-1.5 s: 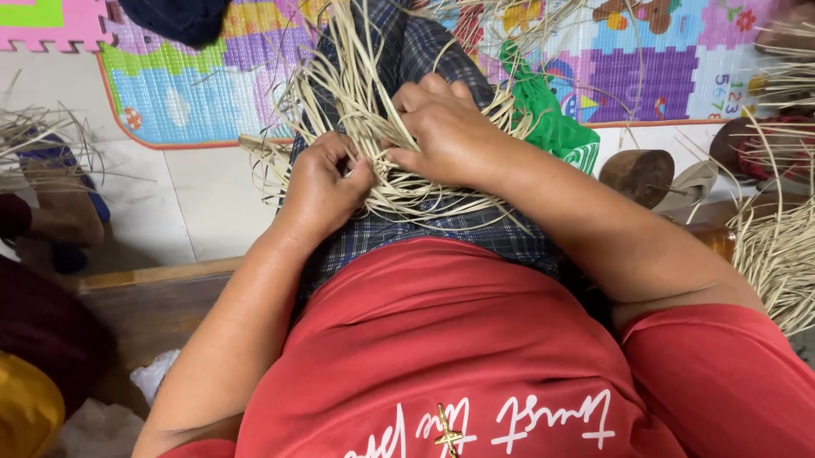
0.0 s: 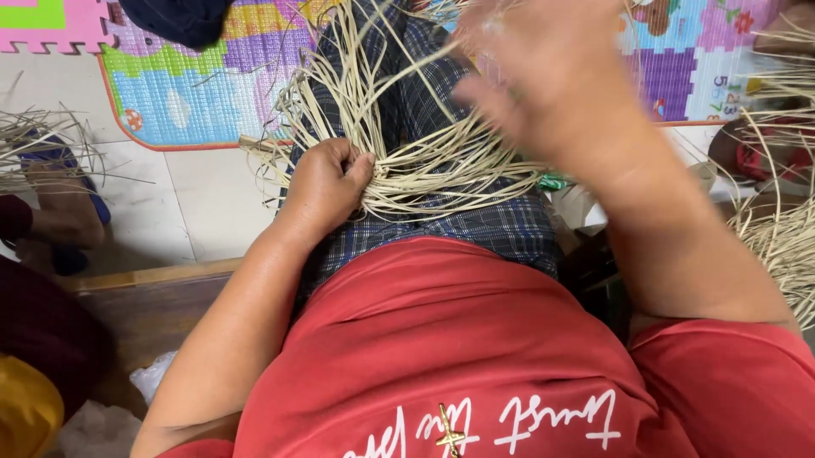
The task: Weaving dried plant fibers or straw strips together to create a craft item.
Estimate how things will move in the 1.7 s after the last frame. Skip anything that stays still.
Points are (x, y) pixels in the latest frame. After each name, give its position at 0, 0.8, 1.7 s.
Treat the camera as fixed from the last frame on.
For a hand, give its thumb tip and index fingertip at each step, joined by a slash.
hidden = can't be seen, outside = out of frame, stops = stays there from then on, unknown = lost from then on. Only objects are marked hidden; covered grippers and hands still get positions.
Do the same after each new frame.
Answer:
left hand: (368, 160)/(357, 183) (366, 156)/(359, 178) (253, 5)/(254, 20)

